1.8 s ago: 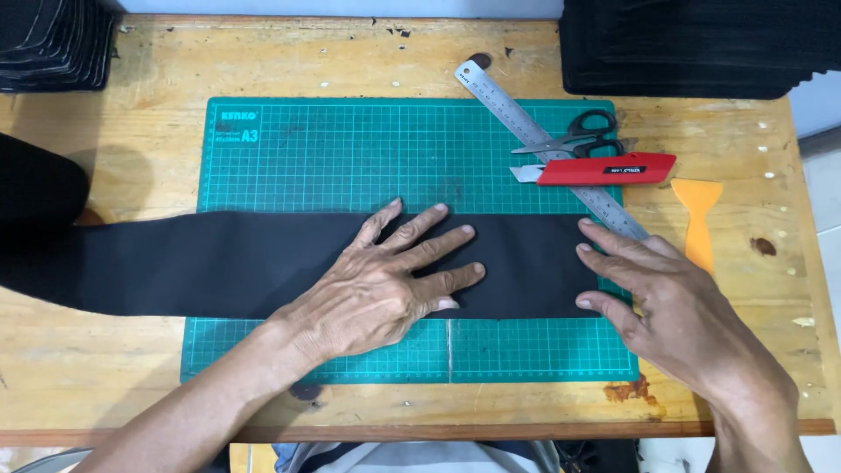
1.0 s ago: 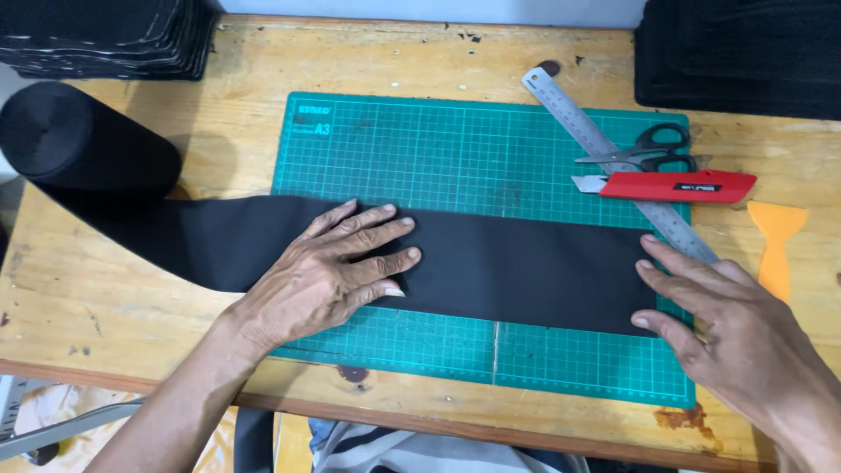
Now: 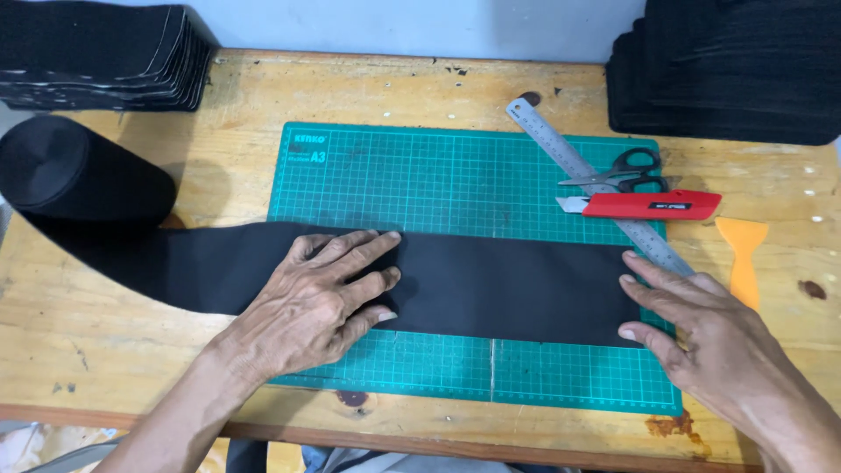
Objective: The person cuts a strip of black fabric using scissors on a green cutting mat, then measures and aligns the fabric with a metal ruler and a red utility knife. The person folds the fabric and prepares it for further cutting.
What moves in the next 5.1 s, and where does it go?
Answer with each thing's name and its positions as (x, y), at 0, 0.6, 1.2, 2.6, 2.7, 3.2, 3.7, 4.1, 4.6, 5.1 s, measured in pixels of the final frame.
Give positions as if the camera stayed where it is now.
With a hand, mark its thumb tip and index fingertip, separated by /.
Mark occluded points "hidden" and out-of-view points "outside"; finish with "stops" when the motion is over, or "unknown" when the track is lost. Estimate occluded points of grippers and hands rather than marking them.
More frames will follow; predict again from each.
metal ruler: (594, 184) (594, 184) (597, 188) (505, 279) (462, 279) (420, 280) (427, 278) stops
left hand: (389, 311)/(398, 277) (389, 314)/(403, 272) (388, 316)/(403, 276) (386, 312)/(396, 278) (384, 313)/(396, 278) (386, 311)/(394, 276) (408, 322)/(405, 276) (419, 327)/(432, 259) stops
right hand: (628, 333)/(620, 285) (625, 329)/(619, 281) (669, 282)/(681, 251) (497, 368)/(510, 306) (457, 370)/(469, 312) (574, 304)/(570, 270) (619, 307)/(616, 274) (600, 317)/(610, 277) (624, 278)/(646, 258) (615, 272)/(648, 299)

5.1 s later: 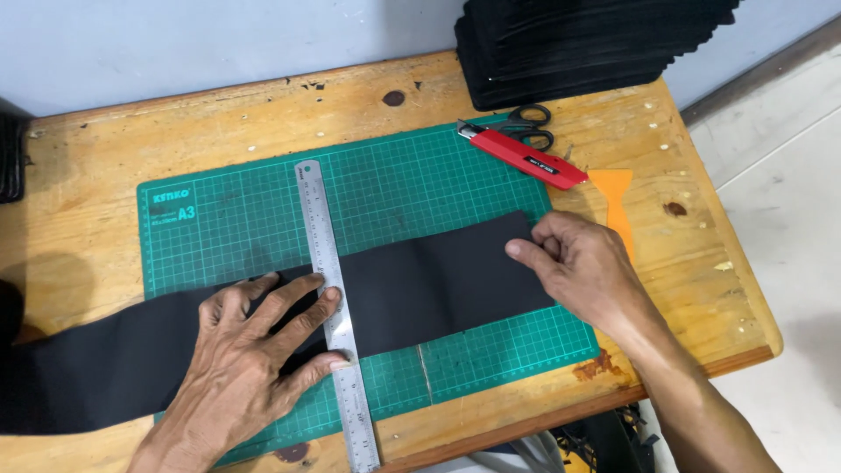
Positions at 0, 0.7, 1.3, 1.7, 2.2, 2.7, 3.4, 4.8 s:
left hand: (337, 365)/(334, 294) (334, 364)/(331, 301) (333, 363)/(330, 300) (335, 363)/(330, 299) (337, 363)/(331, 298) (337, 362)/(337, 299) (337, 364)/(337, 296) (314, 348)/(330, 304)
right hand: (514, 245)/(547, 262) (520, 249)/(541, 260) (521, 249)/(543, 262) (522, 248)/(547, 265) (518, 250)/(539, 238) (390, 346)/(354, 304) (497, 304)/(506, 251) (540, 300)/(516, 255)

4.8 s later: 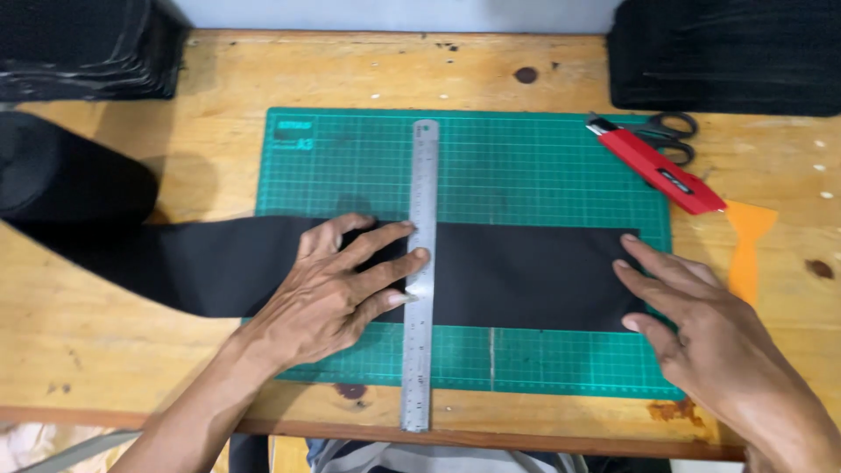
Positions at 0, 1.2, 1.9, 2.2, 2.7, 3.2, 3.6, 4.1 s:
metal ruler: (420, 271) (372, 255) stops
black fabric strip: (361, 269) (348, 272) (347, 272) (349, 270) (349, 271) (348, 270) (338, 272) (338, 272)
left hand: (398, 300)/(422, 262) (372, 292)/(382, 238) (369, 317)/(376, 244) (369, 315)/(378, 241) (373, 320)/(378, 245) stops
right hand: (631, 320)/(615, 266) (636, 318)/(616, 269) (638, 321)/(617, 263) (636, 322)/(617, 263) (637, 321)/(617, 267) (629, 318)/(616, 263) (426, 390)/(459, 337) (358, 420)/(404, 341)

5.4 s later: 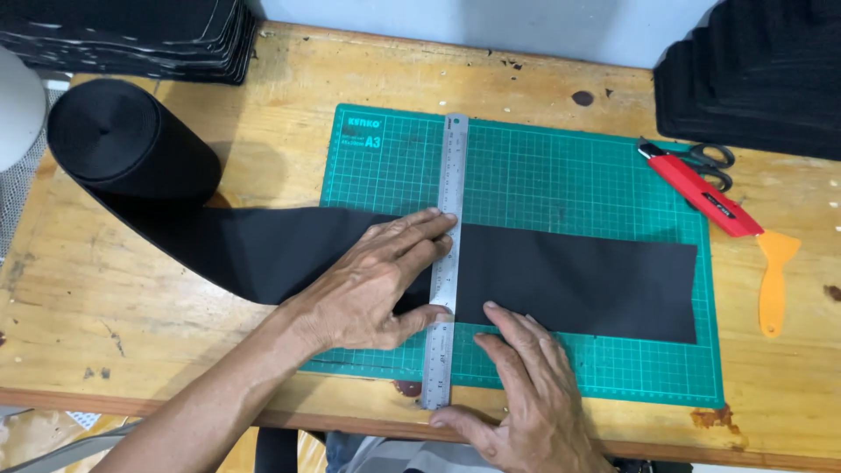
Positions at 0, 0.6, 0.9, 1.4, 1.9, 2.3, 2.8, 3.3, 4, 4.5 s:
left hand: (447, 315)/(453, 242) (448, 316)/(453, 241) (447, 317)/(452, 242) (446, 316)/(452, 241) (444, 333)/(453, 241) stops

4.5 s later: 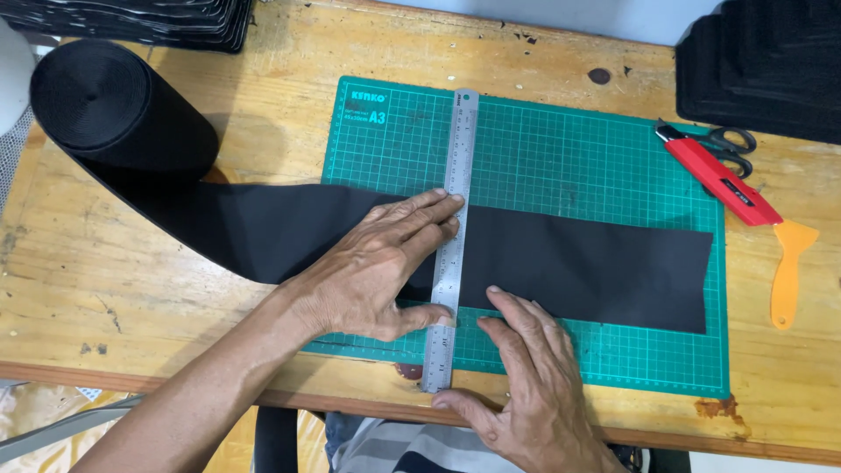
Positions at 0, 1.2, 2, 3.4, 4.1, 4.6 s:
right hand: (431, 400)/(479, 322) (432, 403)/(482, 321) (430, 402)/(482, 320) (433, 402)/(459, 320) stops

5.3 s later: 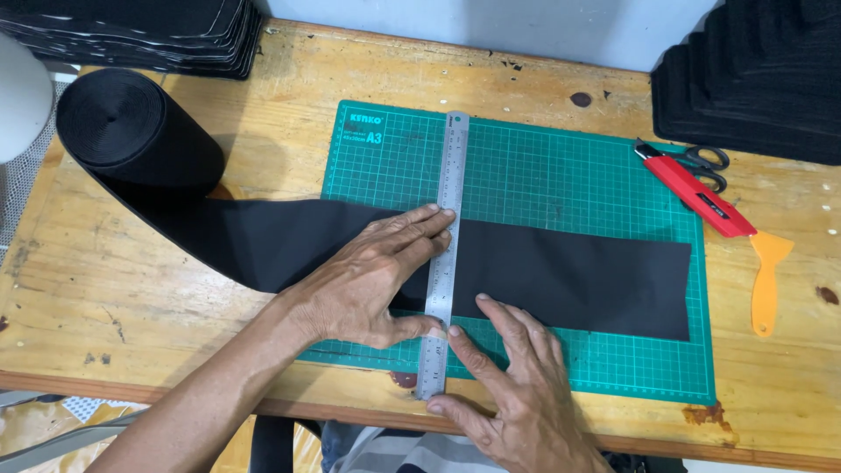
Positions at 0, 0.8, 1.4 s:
red utility knife: (694, 192) (693, 184) (783, 177)
left hand: (438, 330)/(451, 239) (446, 314)/(456, 236) (446, 314)/(452, 246)
right hand: (431, 404)/(447, 328) (690, 200)/(694, 198) (807, 165)/(807, 154)

